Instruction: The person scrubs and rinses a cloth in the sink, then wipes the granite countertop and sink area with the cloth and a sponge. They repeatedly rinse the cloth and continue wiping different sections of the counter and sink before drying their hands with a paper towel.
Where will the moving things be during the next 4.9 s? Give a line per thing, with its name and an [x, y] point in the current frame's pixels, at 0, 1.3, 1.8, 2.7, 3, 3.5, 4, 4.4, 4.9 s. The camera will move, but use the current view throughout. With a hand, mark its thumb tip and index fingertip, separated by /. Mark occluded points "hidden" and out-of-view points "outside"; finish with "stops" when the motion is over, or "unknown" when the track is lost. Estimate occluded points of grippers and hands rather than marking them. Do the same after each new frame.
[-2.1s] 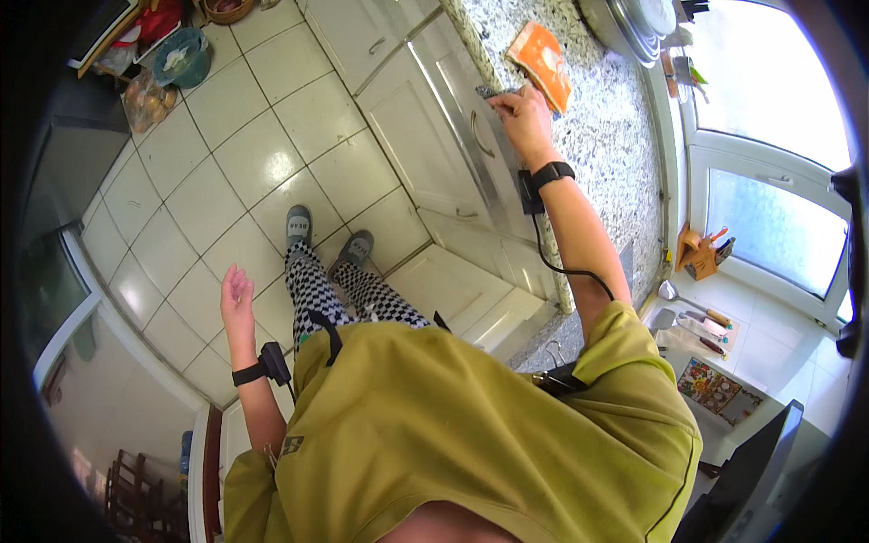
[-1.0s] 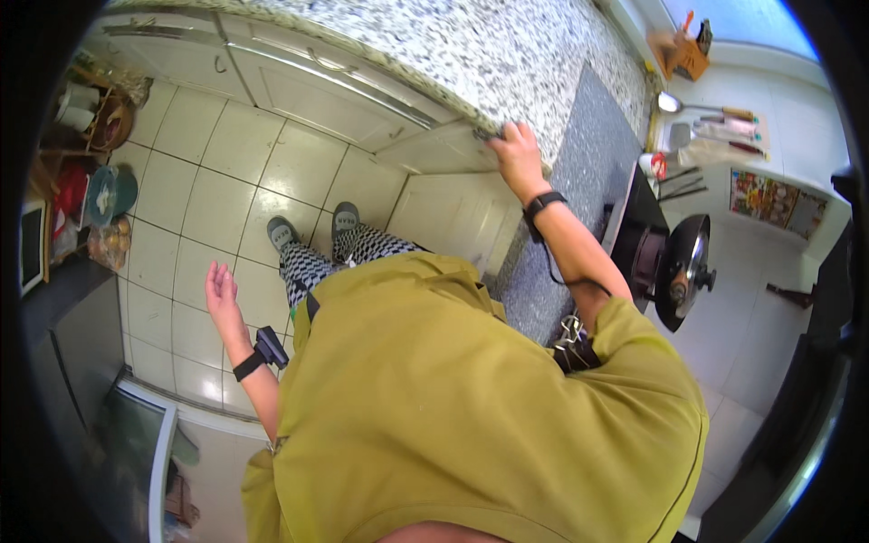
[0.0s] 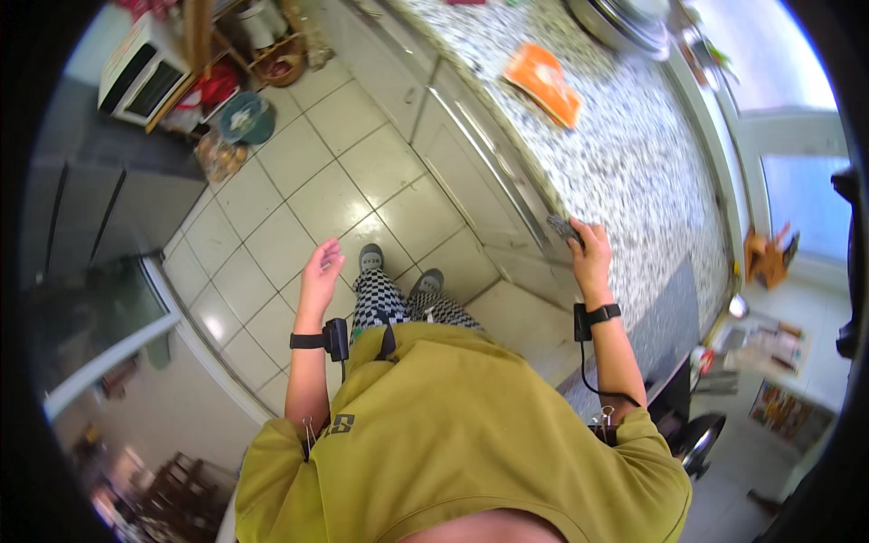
steel wool scourer: [563, 229] outside outside [407, 9] outside outside outside outside outside
left hand: [341, 258]/[336, 240] [266, 248]/[262, 241] [260, 246]/[255, 240] [249, 236]/[247, 232] [247, 207]/[244, 206] [244, 174]/[240, 175] [224, 137]/[221, 138] [219, 149]/[217, 151] [212, 113]/[212, 111]
right hand: [571, 240]/[572, 221] outside outside [416, 7]/[412, 7] outside outside outside outside outside

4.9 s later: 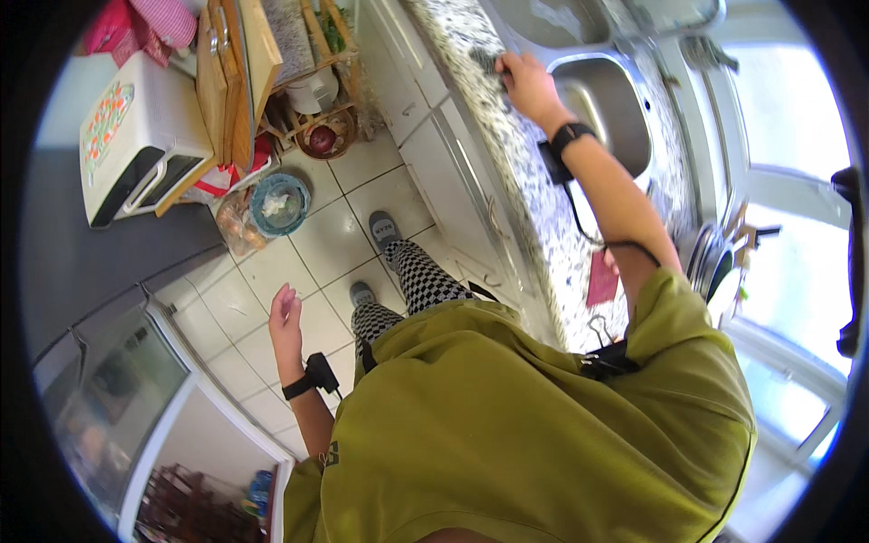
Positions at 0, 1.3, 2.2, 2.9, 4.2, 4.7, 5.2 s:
steel wool scourer: [487, 62] [640, 356] [606, 283] [588, 32] hidden hidden hidden
off-white cloth: [629, 215] [629, 215] [629, 215] [629, 215] [492, 8] outside [499, 13]
pink cloth: [626, 253] [626, 253] [626, 253] [626, 253] hidden outside [518, 17]
left hand: [295, 301]/[286, 285] [452, 376]/[449, 355] [402, 344]/[399, 315] [429, 180]/[435, 146] [444, 4]/[464, 13] outside outside/[496, 0]
right hand: [506, 77]/[501, 70] [633, 367]/[640, 355] [613, 296]/[617, 289] [600, 57]/[600, 46] [464, 5]/[471, 7] outside [514, 19]/[516, 24]

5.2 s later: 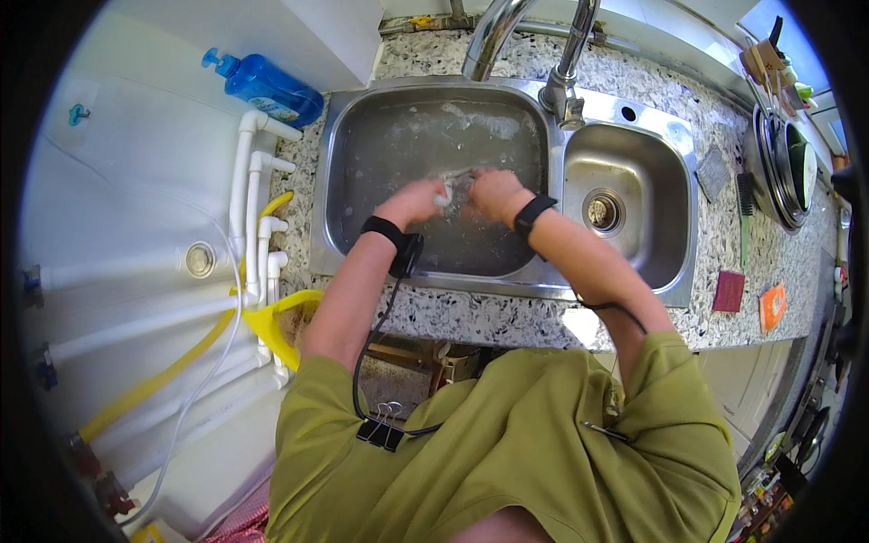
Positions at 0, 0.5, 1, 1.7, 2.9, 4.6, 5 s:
off-white cloth: [454, 191] [426, 188] [427, 196] [453, 190] [462, 182] [452, 198] [480, 188]
pink cloth: [475, 201] [471, 195] [468, 207] [474, 205] [486, 211] [477, 228] [476, 217]
left hand: [437, 215]/[441, 197] [424, 172]/[422, 161] [416, 138]/[412, 135] [421, 178]/[428, 187] [494, 230]/[478, 183] [470, 190]/[483, 186] [496, 220]/[483, 182]
right hand: [475, 201]/[478, 195] [455, 159]/[460, 162] [422, 140]/[435, 120] [459, 191]/[461, 184] [452, 157]/[459, 152] [494, 199]/[457, 167] [498, 194]/[482, 176]

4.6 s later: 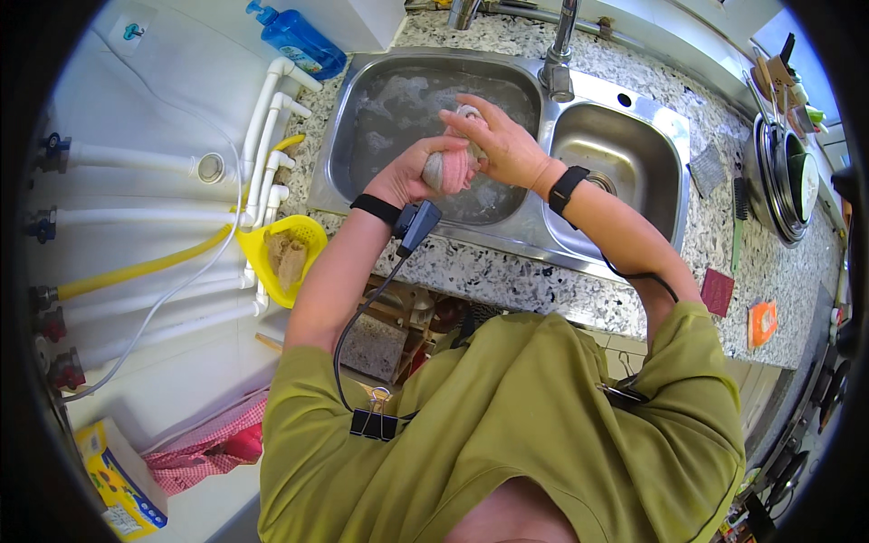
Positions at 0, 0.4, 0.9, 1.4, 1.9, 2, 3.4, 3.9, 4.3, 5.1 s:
off-white cloth: [445, 152] [473, 149] [479, 141] [480, 149] [409, 148] [415, 139] [800, 336] [817, 336] [822, 326] [805, 309]
pink cloth: [458, 168] [459, 163] [474, 138] [478, 139] [437, 147] [440, 135] [796, 391] [829, 350] [827, 333] [823, 305]
left hand: [458, 138]/[473, 141] [479, 168]/[474, 139] [471, 140]/[471, 120] [463, 134]/[464, 123] [431, 176]/[415, 132] [439, 179]/[419, 127] [818, 339]/[821, 331] [830, 334]/[829, 332] [829, 328]/[830, 307] [786, 326]/[786, 310]
right hand: [482, 154]/[446, 113] [488, 152]/[475, 133] [481, 164]/[477, 159] [469, 172]/[474, 161] [470, 151]/[482, 139] [473, 138]/[471, 145] [806, 390]/[805, 383] [826, 351]/[824, 352] [845, 344]/[843, 336] [816, 320]/[813, 319]

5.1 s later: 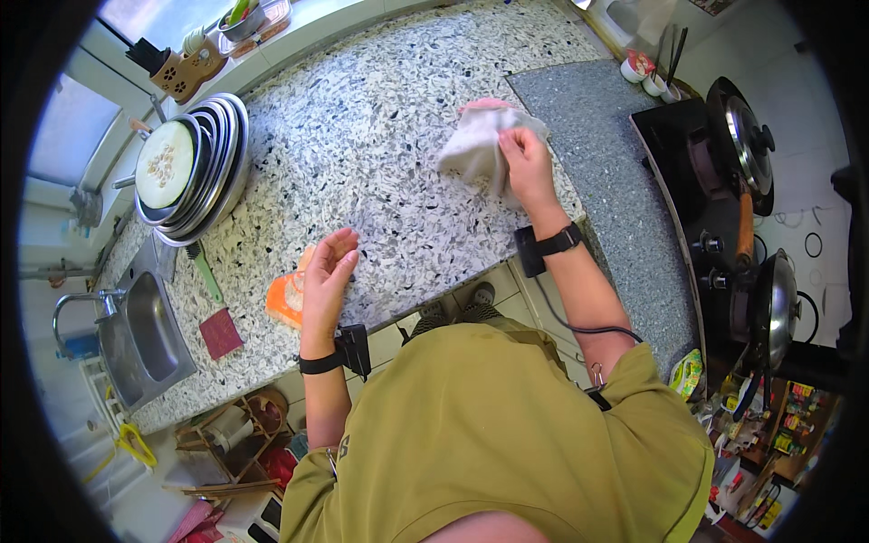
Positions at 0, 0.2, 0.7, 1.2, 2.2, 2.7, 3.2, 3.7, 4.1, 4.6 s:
off-white cloth: [482, 145] [421, 143] [358, 220] [364, 204] [478, 59] [476, 55] [571, 64] [560, 24] [533, 18] [488, 19]
pink cloth: [486, 106] [486, 106] [453, 118] [319, 149] stops
left hand: [352, 254]/[347, 231] [339, 247]/[330, 223] [299, 290]/[278, 272] [325, 233]/[290, 195] [349, 200]/[313, 158] unknown
right hand: [497, 138]/[496, 143] [421, 180]/[417, 172] [442, 110]/[444, 101] [350, 271]/[335, 230] [481, 64]/[474, 59] [459, 85]/[468, 66] [551, 60]/[560, 54] [551, 22]/[568, 19] [521, 8]/[533, 2] [472, 16]/[485, 6]

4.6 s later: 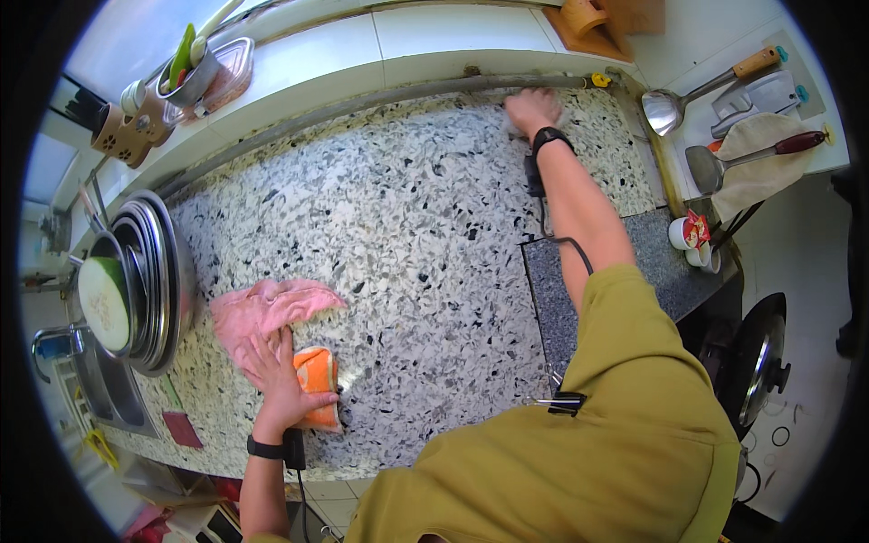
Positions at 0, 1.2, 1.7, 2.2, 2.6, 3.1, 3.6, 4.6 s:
off-white cloth: [530, 109] [337, 217] [616, 169] [478, 176] [467, 182] [599, 145] [573, 217] [619, 375]
right hand: [509, 100]/[530, 85] [351, 247]/[329, 219] [596, 156]/[618, 140] [478, 206]/[463, 168] [468, 204]/[450, 163] [580, 157]/[593, 135] [541, 212]/[569, 193] [599, 366]/[626, 368]

